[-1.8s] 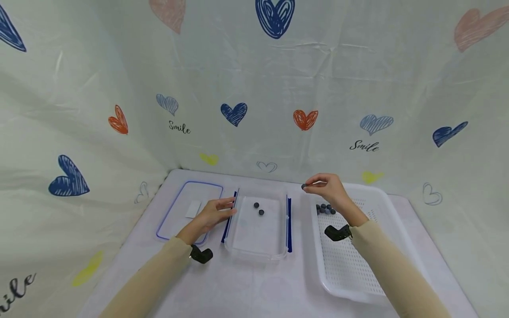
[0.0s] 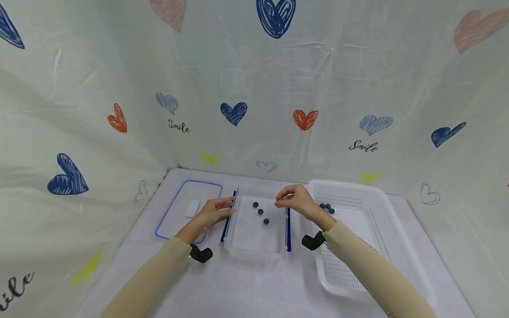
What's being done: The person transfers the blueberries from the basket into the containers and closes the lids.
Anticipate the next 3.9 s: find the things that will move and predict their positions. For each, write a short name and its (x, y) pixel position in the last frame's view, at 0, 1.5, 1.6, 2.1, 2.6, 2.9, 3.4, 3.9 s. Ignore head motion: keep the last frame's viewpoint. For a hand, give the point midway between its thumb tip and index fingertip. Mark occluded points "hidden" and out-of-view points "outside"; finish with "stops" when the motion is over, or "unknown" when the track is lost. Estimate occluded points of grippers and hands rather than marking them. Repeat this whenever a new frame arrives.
right hand: (274, 203) (315, 189) (318, 191) (327, 194) (331, 197) (333, 198) (334, 202) (335, 206)

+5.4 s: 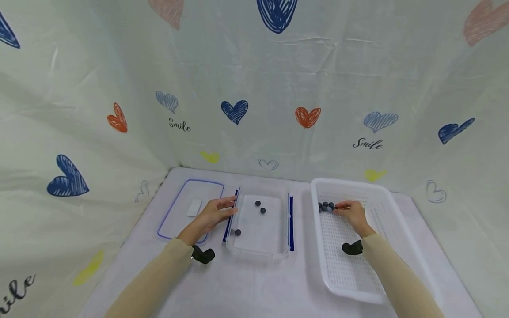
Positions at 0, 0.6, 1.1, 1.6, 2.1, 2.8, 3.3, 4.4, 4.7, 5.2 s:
dark blueberry: (335, 210) (335, 209) (337, 207) (339, 203) (343, 199) (336, 194) (327, 192) (299, 191) (290, 194) (277, 203)
right hand: (335, 212) (336, 212) (338, 209) (340, 205) (343, 201) (337, 196) (328, 194) (299, 193) (290, 197) (276, 207)

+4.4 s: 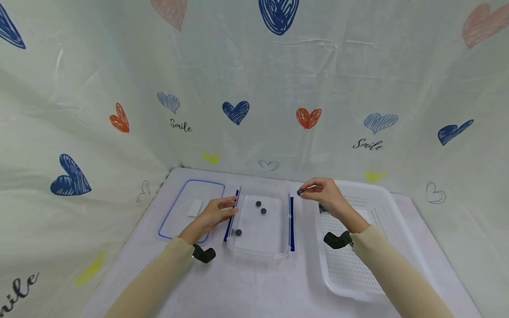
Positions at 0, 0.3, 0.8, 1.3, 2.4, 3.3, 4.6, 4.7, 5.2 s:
dark blueberry: (300, 192) (290, 195) (277, 204) (274, 210) (260, 239) stops
right hand: (299, 193) (290, 197) (276, 207) (273, 213) (306, 197) (331, 199) (331, 212) stops

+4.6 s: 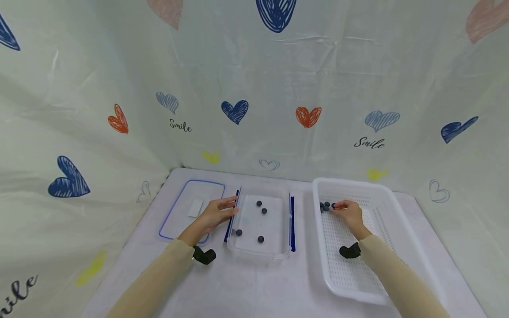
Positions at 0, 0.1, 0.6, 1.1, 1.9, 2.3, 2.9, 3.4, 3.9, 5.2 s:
pale blueberry: (331, 209) (331, 209) (331, 209) (332, 209) (338, 210) (340, 209) (336, 203) (332, 197) (318, 194) (288, 198)
right hand: (332, 212) (332, 212) (331, 212) (332, 212) (338, 213) (340, 211) (338, 205) (333, 199) (318, 196) (287, 201)

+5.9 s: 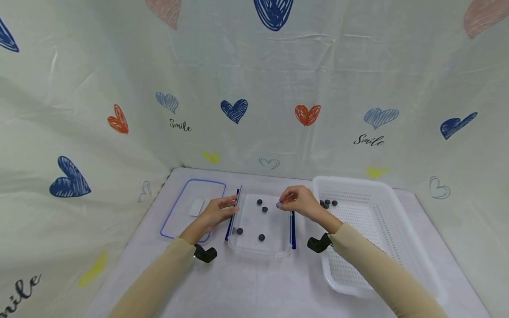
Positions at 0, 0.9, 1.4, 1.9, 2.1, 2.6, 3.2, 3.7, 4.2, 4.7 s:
pale blueberry: (279, 205) (276, 226) stops
right hand: (278, 207) (301, 193) (315, 191) (323, 194) (325, 196) (329, 200) (328, 205) stops

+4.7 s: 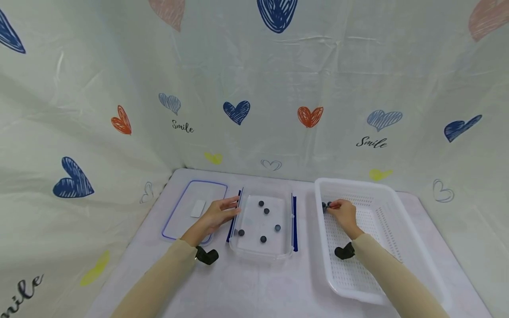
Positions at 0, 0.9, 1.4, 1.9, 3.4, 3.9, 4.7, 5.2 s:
dark blueberry: (328, 208) (331, 206) (332, 201) (333, 195) (294, 195) (282, 204) (248, 199) (248, 199)
right hand: (329, 211) (332, 207) (335, 203) (335, 197) (295, 198) (284, 204) (302, 196) (317, 193)

